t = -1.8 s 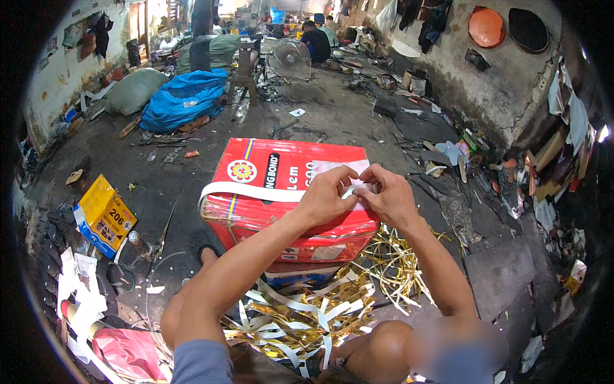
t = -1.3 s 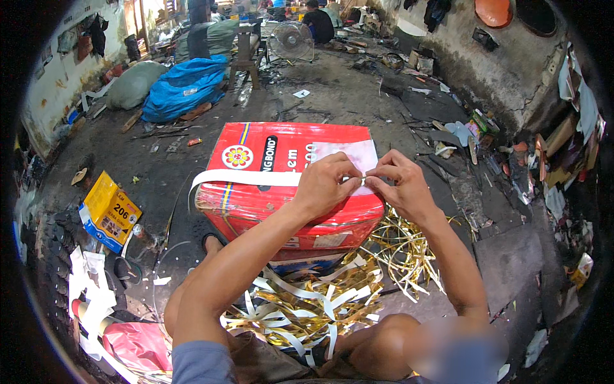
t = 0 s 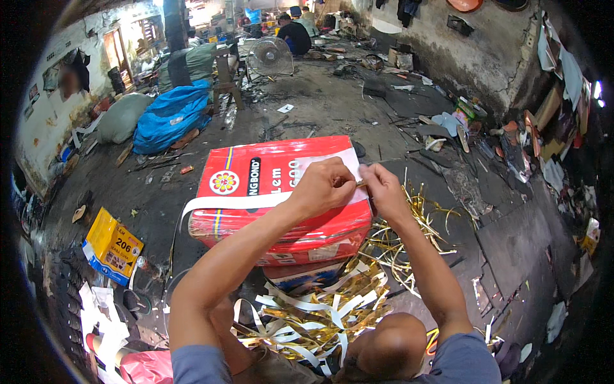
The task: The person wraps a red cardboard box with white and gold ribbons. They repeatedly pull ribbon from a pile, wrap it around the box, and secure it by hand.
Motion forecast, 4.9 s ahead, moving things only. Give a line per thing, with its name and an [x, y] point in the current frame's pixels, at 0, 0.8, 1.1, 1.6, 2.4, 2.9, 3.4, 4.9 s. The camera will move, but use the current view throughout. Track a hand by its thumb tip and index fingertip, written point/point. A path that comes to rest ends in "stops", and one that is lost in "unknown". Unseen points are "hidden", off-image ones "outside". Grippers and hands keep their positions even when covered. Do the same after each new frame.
white and gold ribbon strip: [261, 201] [269, 196] [268, 200] [271, 200] [340, 218] [348, 220] [362, 243] hidden
left hand: [353, 184]/[349, 184] [357, 177]/[355, 178] [350, 181]/[350, 183] [353, 179]/[353, 179] [350, 180]/[353, 178] [347, 186]/[355, 180] [358, 197]/[363, 173] [327, 333]/[319, 289]
right hand: [362, 168]/[363, 180] [382, 143]/[368, 170] [358, 156]/[358, 166] [349, 200]/[347, 206] [342, 258]/[343, 257] [356, 254]/[359, 254] [359, 260]/[364, 255] [365, 262]/[364, 255]

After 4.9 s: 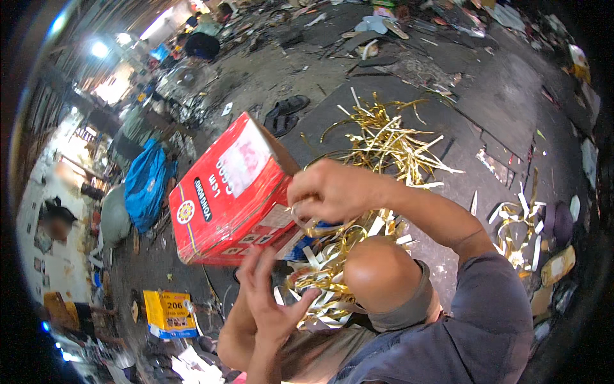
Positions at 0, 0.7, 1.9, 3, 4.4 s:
white and gold ribbon strip: [305, 227] [215, 201] [212, 201] [221, 198] [228, 200]
left hand: [316, 288]/[276, 254] [173, 243]/[169, 243] [265, 153]/[263, 150] [270, 140]/[270, 142] [267, 145]/[266, 144]
right hand: [300, 211]/[299, 205] [254, 155]/[260, 158] [273, 144]/[271, 138] [281, 126]/[289, 139] [309, 164]/[312, 167]

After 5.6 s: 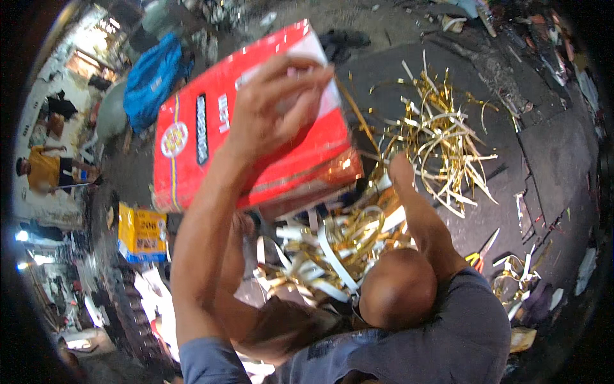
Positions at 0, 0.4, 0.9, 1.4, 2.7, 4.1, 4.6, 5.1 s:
white and gold ribbon strip: [361, 119] [396, 158] hidden hidden hidden hidden hidden hidden
white and gold ribbon strip: hidden hidden hidden [359, 256] [217, 129] [230, 129] [237, 123] [238, 124]
left hand: [313, 90]/[327, 76] [371, 236]/[377, 221] [323, 271]/[338, 258] [341, 251]/[337, 249] [319, 96]/[315, 86] [332, 80]/[330, 80] [340, 71]/[339, 74] [332, 76]/[331, 76]
right hand: [394, 160]/[398, 160] [408, 149]/[408, 150] [426, 150]/[422, 152] [353, 252]/[340, 230] [333, 94]/[334, 80] [353, 60]/[361, 84] [336, 20]/[355, 53] [348, 60]/[347, 75]

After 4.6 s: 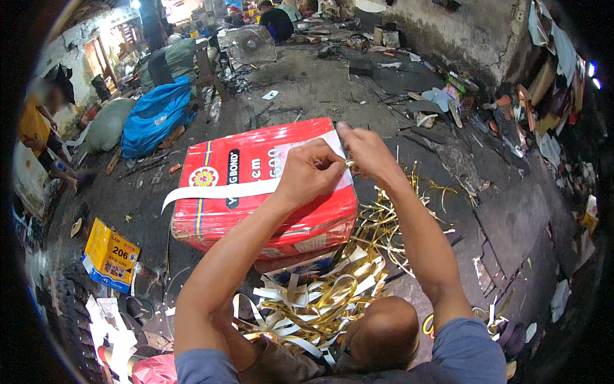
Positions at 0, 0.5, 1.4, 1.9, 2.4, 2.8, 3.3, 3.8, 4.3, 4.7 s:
white and gold ribbon strip: [253, 188] [251, 190] [335, 202] [328, 207] [330, 206] [362, 225] hidden hidden hidden hidden
white and gold ribbon strip: hidden hidden hidden hidden hidden hidden hidden [314, 268] [332, 318] [400, 188]
left hand: [339, 163]/[337, 166] [333, 166]/[332, 166] [330, 168]/[332, 168] [327, 170]/[334, 165] [327, 183]/[334, 166] [364, 266]/[359, 254] [327, 290]/[325, 286] [284, 290]/[281, 285] [346, 333]/[325, 251] [330, 336]/[323, 306]
right hand: [340, 125]/[347, 150] [339, 154]/[334, 166] [332, 235]/[336, 236] [334, 244]/[336, 247] [349, 239]/[351, 243] [385, 219]/[380, 220] [389, 244]/[386, 236] [359, 252]/[364, 241] [363, 295]/[366, 276] [435, 199]/[435, 183]

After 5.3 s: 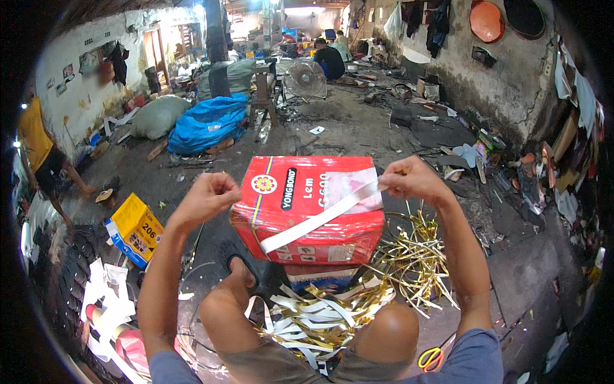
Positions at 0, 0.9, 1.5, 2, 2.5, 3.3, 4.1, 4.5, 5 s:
white and gold ribbon strip: [321, 218] [278, 197] [297, 196] [294, 196] [294, 197] [301, 199] [297, 205] [361, 227] [359, 232]
left hand: [248, 201]/[247, 198] [307, 187]/[306, 166] [362, 201]/[360, 197] [363, 196]/[360, 194] [364, 193]/[362, 191] [377, 190]/[374, 191] [370, 192]/[370, 193] [369, 194]/[369, 193] [366, 196]/[373, 193]
right hand: [382, 182]/[382, 188] [365, 198]/[368, 193] [374, 201]/[373, 195] [374, 196]/[377, 192] [377, 188]/[382, 192] [398, 168]/[388, 189] [368, 225]/[364, 230] [360, 257]/[359, 262] [365, 271]/[367, 271]

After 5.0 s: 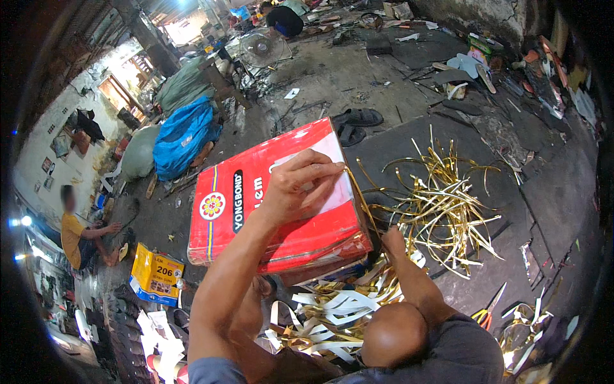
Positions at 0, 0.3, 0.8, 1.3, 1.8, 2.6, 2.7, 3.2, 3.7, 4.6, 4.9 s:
white and gold ribbon strip: [363, 202] [373, 197] [406, 231] hidden hidden hidden hidden hidden hidden hidden hidden
white and gold ribbon strip: hidden hidden hidden hidden [383, 283] [232, 198] [242, 204] [245, 206] [249, 202] [257, 198] [261, 204]
left hand: [338, 174]/[345, 167] [340, 178]/[350, 165] [379, 293]/[387, 282] [365, 287]/[359, 284] [375, 294]/[362, 293] [159, 206]/[162, 198] [162, 206]/[163, 204] [335, 180]/[329, 166] [339, 182]/[337, 177] [339, 175]/[338, 174] [347, 171]/[346, 170]
right hand: [390, 234]/[393, 233] [400, 232]/[404, 231] [422, 217]/[419, 221] [453, 234]/[453, 231] [380, 293]/[378, 281] [329, 169]/[331, 164] [334, 174]/[334, 164] [342, 176]/[347, 159] [352, 184]/[349, 173] [359, 162]/[361, 143] [359, 150]/[370, 169]

